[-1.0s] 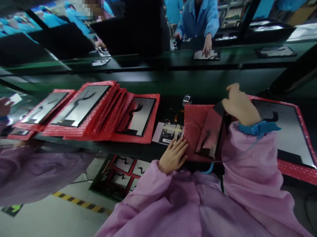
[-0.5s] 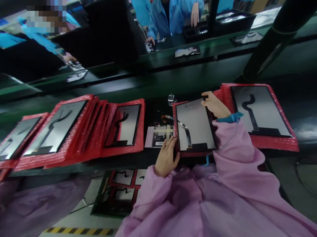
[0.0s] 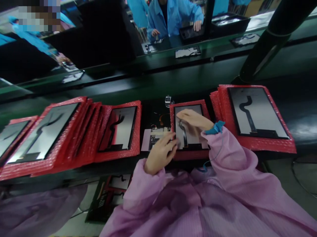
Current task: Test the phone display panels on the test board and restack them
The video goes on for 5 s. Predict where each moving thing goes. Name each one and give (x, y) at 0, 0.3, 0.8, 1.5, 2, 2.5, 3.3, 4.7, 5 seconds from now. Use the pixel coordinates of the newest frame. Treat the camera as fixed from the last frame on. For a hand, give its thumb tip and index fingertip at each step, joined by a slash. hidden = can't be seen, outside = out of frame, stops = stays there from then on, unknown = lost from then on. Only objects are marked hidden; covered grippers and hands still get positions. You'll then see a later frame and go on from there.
display panel with black flex cable: (191, 127) (191, 127) (191, 127) (191, 127) (188, 128) (191, 126) hidden (118, 127) (118, 127)
red bubble-wrap sleeve: (191, 130) (191, 130) (191, 130) (191, 130) (188, 131) (191, 127) hidden (119, 130) (119, 130)
display panel with black flex cable: (256, 113) (256, 113) (256, 113) (256, 113) (256, 113) (256, 113) (256, 113) (256, 113) (252, 120)
red bubble-wrap sleeve: (256, 117) (256, 117) (256, 117) (256, 117) (256, 117) (256, 117) (256, 117) (256, 117) (252, 124)
orange test ribbon cable: (161, 119) (169, 123) hidden hidden (163, 115) stops
left hand: (174, 144)/(179, 138) (168, 117)/(170, 121) (170, 122)/(169, 128) (170, 123)/(169, 129) (165, 130)/(163, 123) (183, 150)/(183, 139) unknown
right hand: (179, 114)/(179, 118) (174, 126)/(177, 127) (174, 125)/(173, 126) (171, 125)/(173, 127) (196, 102)/(197, 100) (199, 96)/(201, 97) (179, 109)/(184, 97) (236, 145)/(236, 140) (237, 154)/(231, 153)

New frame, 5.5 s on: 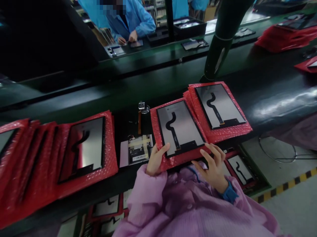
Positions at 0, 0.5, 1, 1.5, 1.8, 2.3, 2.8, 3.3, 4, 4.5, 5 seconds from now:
display panel with black flex cable: (180, 128) (173, 130) stops
red bubble-wrap sleeve: (180, 133) (173, 134) stops
orange test ribbon cable: (139, 122) (139, 122) (139, 118) (135, 125) (128, 120) (136, 117) (149, 129) (153, 132) hidden hidden (143, 128)
left hand: (172, 143)/(168, 141) (152, 144)/(151, 141) (142, 126)/(137, 115) (139, 127)/(129, 115) (136, 122)/(127, 115) (137, 118)/(137, 117) (149, 128)/(151, 130) (153, 132)/(154, 135) (155, 134)/(155, 137) (155, 133)/(154, 135) (151, 157)/(150, 148)
right hand: (194, 159)/(199, 151) (190, 153)/(188, 146) (166, 137)/(167, 118) (167, 134)/(167, 119) (167, 134)/(164, 119) (158, 117)/(153, 122) (155, 131)/(160, 135) (158, 132)/(160, 135) (157, 134)/(161, 136) (156, 136)/(158, 137) (157, 126)/(156, 123)

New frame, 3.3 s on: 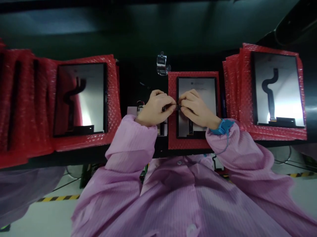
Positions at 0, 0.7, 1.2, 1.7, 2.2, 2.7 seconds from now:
orange test ribbon cable: (172, 106) hidden hidden (160, 97) stops
left hand: (173, 106)/(173, 110) (176, 109)/(174, 113) (177, 108)/(173, 111) (163, 134)/(164, 124) (167, 136)/(170, 125) (183, 136)/(183, 126)
right hand: (180, 107)/(181, 112) (179, 110)/(182, 114) (177, 112)/(178, 114) (186, 99)/(181, 95) (204, 111)/(205, 101) (213, 124)/(220, 111)

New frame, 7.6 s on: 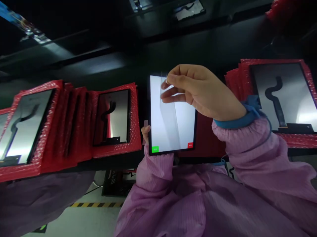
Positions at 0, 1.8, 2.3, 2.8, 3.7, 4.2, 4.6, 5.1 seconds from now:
display panel with black flex cable: (172, 113) hidden (171, 110) (182, 115) (198, 122) (202, 123) (205, 118) (200, 119)
right hand: (161, 74)/(170, 83) (198, 83)/(197, 86) unknown

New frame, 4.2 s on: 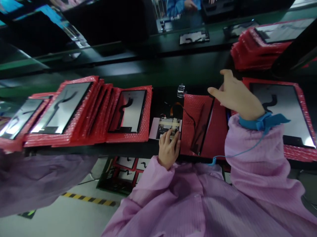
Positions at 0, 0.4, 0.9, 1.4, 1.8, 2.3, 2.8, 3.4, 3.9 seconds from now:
display panel with black flex cable: (204, 125) (207, 123) (202, 123) (201, 122) (201, 122) (201, 122) (199, 123) (195, 116) (126, 110)
red bubble-wrap sleeve: (204, 127) (204, 127) (204, 127) (204, 127) (204, 127) (204, 127) (200, 125) (198, 114) (128, 114)
left hand: (178, 141)/(179, 132) (183, 145)/(185, 133) (180, 143)/(189, 136) (185, 114)/(185, 117) (183, 118)/(182, 123) (184, 116)/(182, 122) (196, 142)/(190, 123) (176, 131)/(170, 121) (113, 121)/(111, 121)
right hand: (208, 91)/(214, 75) (224, 98)/(229, 83) (208, 102)/(209, 95) (188, 115)/(190, 119) (186, 119)/(187, 122) (186, 118)/(189, 120) (211, 96)/(213, 96) (232, 68)/(226, 80) (180, 94)/(180, 83)

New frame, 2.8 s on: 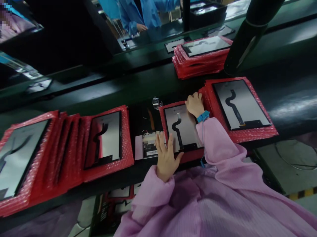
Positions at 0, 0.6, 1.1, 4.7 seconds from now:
display panel with black flex cable: (182, 128) (171, 127) (101, 139) (102, 141)
red bubble-wrap sleeve: (182, 130) (170, 127) (105, 142) (105, 145)
stack of panels in red bubble wrap: (204, 51) (204, 51) (204, 51) (237, 57)
left hand: (182, 149)/(170, 133) (159, 145)/(152, 136) (87, 155)/(85, 156) (193, 82)/(192, 86)
right hand: (185, 101)/(186, 101) (188, 79)/(188, 89) (156, 106)/(153, 96) (292, 56)/(287, 57)

